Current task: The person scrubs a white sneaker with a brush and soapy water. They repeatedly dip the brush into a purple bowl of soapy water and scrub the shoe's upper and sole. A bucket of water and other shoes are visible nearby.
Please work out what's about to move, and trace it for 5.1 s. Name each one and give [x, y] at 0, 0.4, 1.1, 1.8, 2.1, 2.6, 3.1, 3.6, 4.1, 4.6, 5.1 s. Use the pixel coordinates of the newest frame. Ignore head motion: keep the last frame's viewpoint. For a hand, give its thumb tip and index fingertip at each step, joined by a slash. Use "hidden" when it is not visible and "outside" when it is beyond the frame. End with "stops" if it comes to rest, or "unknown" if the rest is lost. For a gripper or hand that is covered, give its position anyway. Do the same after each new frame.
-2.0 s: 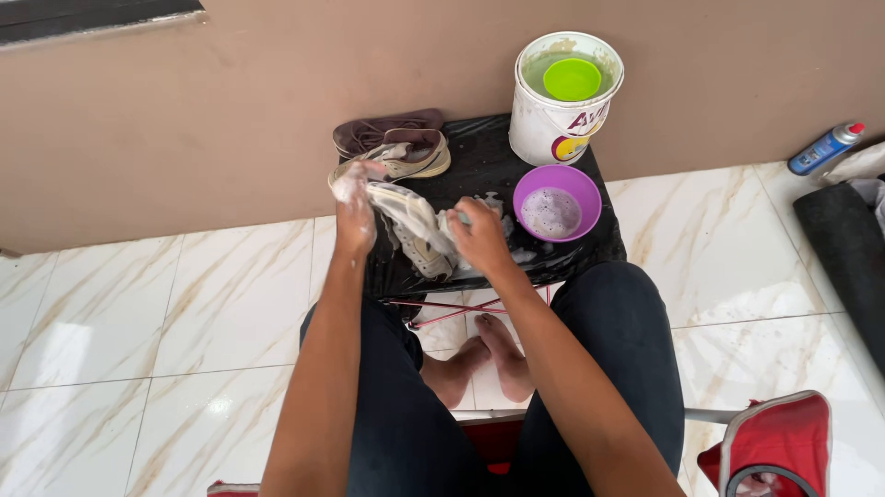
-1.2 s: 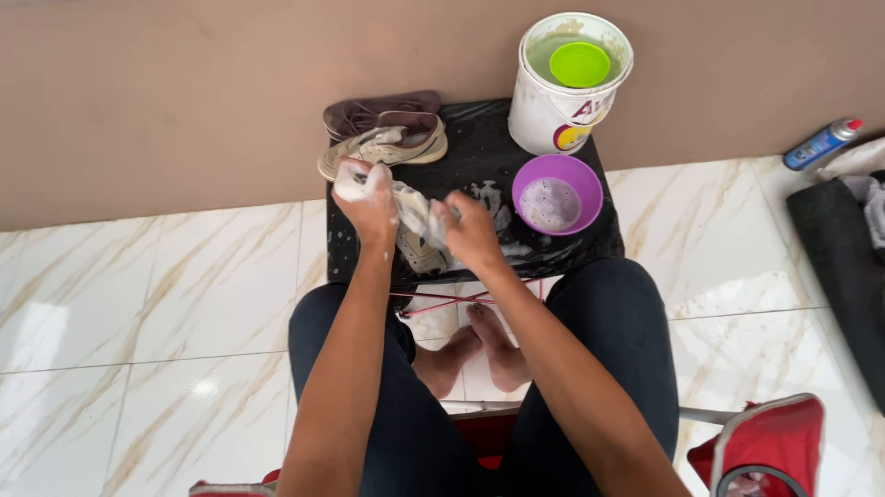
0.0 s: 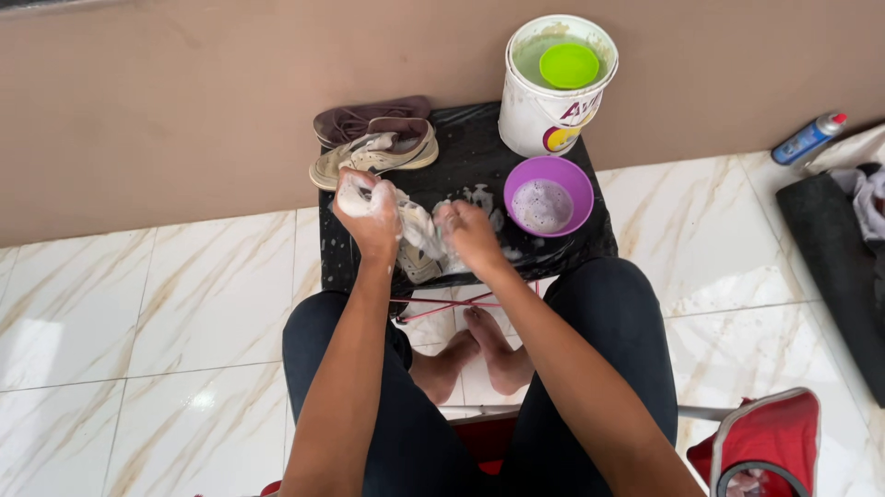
soapy white sneaker: [413, 232] [407, 231] [403, 227] [394, 203] [387, 203] [401, 208] [399, 208] [400, 211] [401, 211] stops
small pale green scrub brush: [445, 224] [438, 231] [436, 226] [433, 203] [418, 190] [437, 204] [435, 211] [430, 198] [438, 211] [434, 202] [442, 208]
left hand: [388, 185]/[377, 193] [375, 185]/[370, 192] [364, 183]/[359, 192] [352, 163]/[347, 171] [351, 164]/[345, 173] [377, 161]/[367, 172] [371, 167]/[362, 175] [371, 165]/[360, 180] [370, 165]/[359, 180] [371, 162]/[362, 174] [376, 168]/[368, 177]
right hand: [445, 203]/[436, 220] [437, 219]/[439, 232] [433, 213]/[432, 237] [435, 198]/[427, 198] [421, 185]/[414, 205] [434, 187]/[434, 204] [446, 194]/[432, 219] [436, 179]/[422, 203] [437, 193]/[437, 217] [441, 196]/[434, 214] [450, 198]/[442, 218]

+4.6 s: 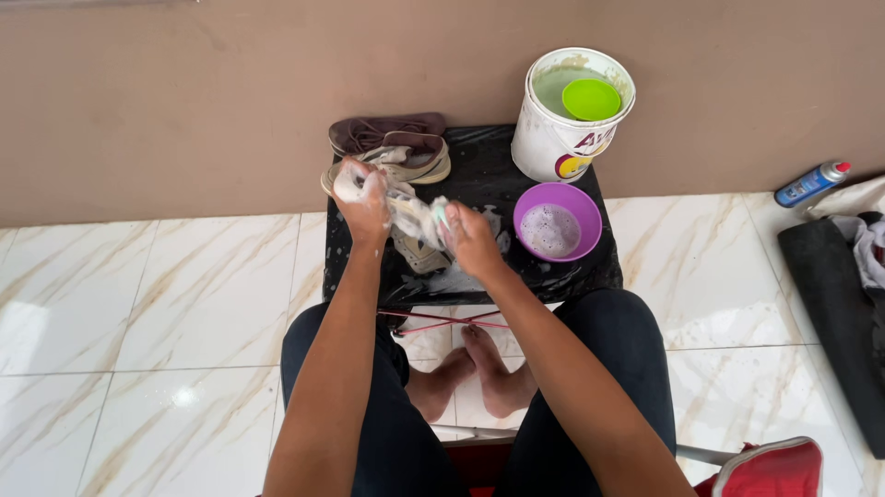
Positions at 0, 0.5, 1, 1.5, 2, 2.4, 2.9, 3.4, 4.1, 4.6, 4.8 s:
soapy white sneaker: [409, 224] [415, 224] [416, 223] [416, 227] [419, 225] [417, 226] [420, 225] [416, 225] [409, 219] [445, 230] [450, 229]
small pale green scrub brush: [441, 218] [448, 225] [457, 232] [445, 217] [448, 228] [451, 209] [460, 224] [453, 228] [460, 231] [465, 215] [476, 225]
left hand: [382, 175]/[373, 186] [387, 181]/[378, 189] [387, 176]/[378, 187] [389, 179]/[378, 192] [392, 178]/[384, 188] [391, 176]/[380, 190] [393, 181]/[385, 193] [387, 176]/[379, 188] [371, 176]/[365, 184] [409, 185]/[428, 198] [413, 180]/[433, 179]
right hand: [448, 213]/[440, 230] [457, 215]/[448, 234] [465, 217]/[462, 237] [456, 200]/[449, 218] [450, 207]/[446, 233] [452, 214]/[449, 222] [459, 215]/[465, 232] [455, 229]/[453, 236] [461, 231]/[463, 245] [488, 195]/[475, 231] [490, 208]/[482, 232]

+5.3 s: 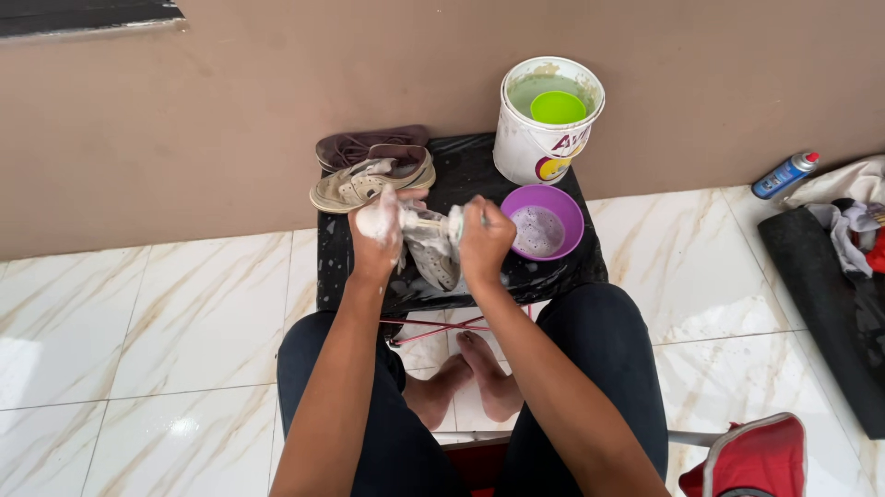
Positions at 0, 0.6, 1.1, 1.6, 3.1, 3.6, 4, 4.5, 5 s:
soapy white sneaker: [426, 242] [433, 240] [443, 239] [438, 250] [422, 236] [439, 230] stops
small pale green scrub brush: [458, 224] [452, 217] [466, 214] [441, 220] [432, 217] [463, 205] [461, 205] [465, 202] [453, 203]
left hand: [387, 183]/[427, 190] [409, 200]/[430, 211] [420, 200]/[437, 215] [433, 200]/[434, 217] [437, 186]/[424, 212] [435, 188]/[424, 216] [439, 183]/[427, 213] [442, 187]/[428, 212] [432, 188]/[423, 215]
right hand: [476, 201]/[464, 226] [463, 198]/[464, 226] [480, 194]/[480, 218] [445, 193]/[451, 227] [435, 189]/[442, 224] [477, 180]/[473, 206] [476, 180]/[468, 208] [475, 180]/[480, 210] [457, 184]/[463, 211]

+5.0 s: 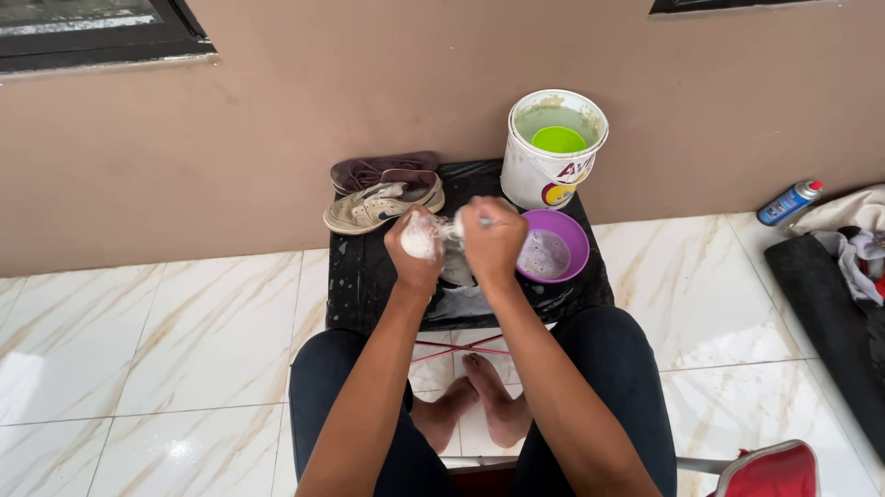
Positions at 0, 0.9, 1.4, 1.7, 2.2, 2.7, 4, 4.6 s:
soapy white sneaker: [448, 247] [451, 252] [452, 250] [444, 250] [446, 251] [431, 255] [445, 250] [448, 247]
small pale green scrub brush: [463, 224] [472, 225] [476, 226] [461, 224] [465, 221] [426, 230] [466, 222] [468, 227]
left hand: [442, 209]/[434, 235] [447, 207]/[438, 235] [453, 210]/[440, 241] [433, 210]/[428, 234] [431, 209]/[428, 234] [439, 212]/[429, 231] [415, 214]/[430, 225] [420, 212]/[433, 231]
right hand: [467, 206]/[472, 232] [478, 206]/[482, 228] [484, 210]/[481, 229] [466, 202]/[459, 227] [476, 197]/[470, 222] [418, 207]/[433, 237] [473, 203]/[468, 228] [476, 210]/[469, 237]

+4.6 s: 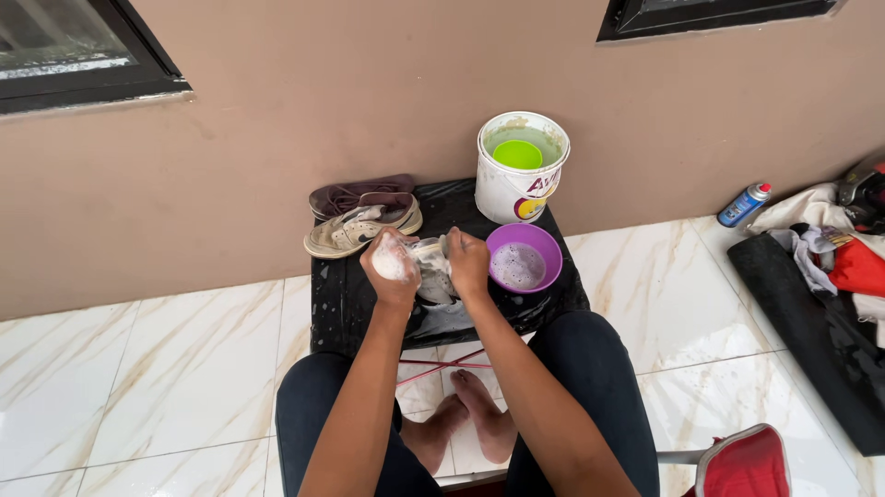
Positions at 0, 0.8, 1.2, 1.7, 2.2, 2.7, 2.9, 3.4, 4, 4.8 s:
right hand: [454, 230]/[449, 257] [457, 213]/[455, 245] [459, 222]/[458, 248] [451, 229]/[455, 257] [452, 228]/[454, 254] [452, 229]/[451, 255] [442, 222]/[443, 252] [437, 223]/[434, 254] [457, 226]/[456, 256] [455, 226]/[456, 252]

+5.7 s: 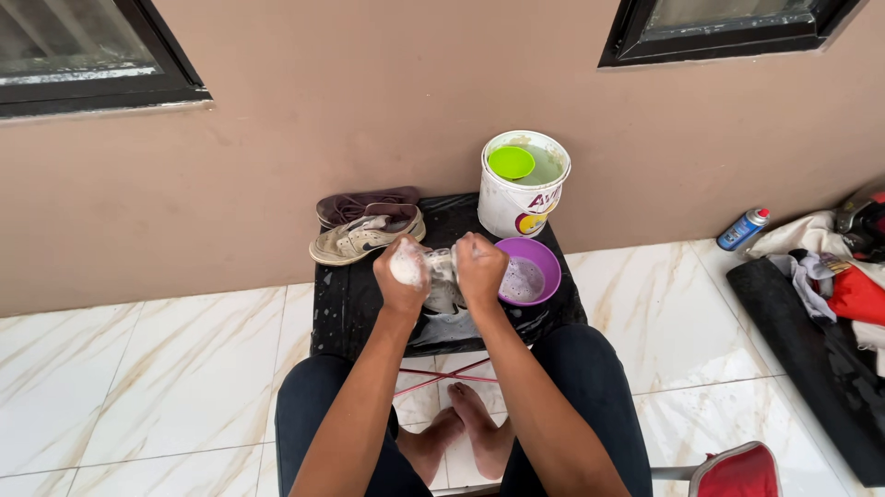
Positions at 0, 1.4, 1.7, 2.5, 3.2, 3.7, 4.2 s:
soapy white sneaker: [438, 276] [429, 284] [432, 274] [423, 280] [410, 281] stops
small pale green scrub brush: [458, 258] [428, 256] [451, 253] [446, 265] [440, 268] [433, 269] [432, 265]
left hand: [428, 235]/[425, 257] [411, 233]/[409, 261] [408, 231]/[410, 249] [395, 237]/[413, 254] [377, 242]/[396, 256] [370, 240]/[394, 254] [364, 238]/[389, 252]
right hand: [468, 235]/[467, 260] [433, 224]/[441, 263] [459, 228]/[458, 258] [450, 246]/[445, 269] [452, 255]/[453, 246] [429, 249]/[436, 276] [439, 254]/[438, 263]

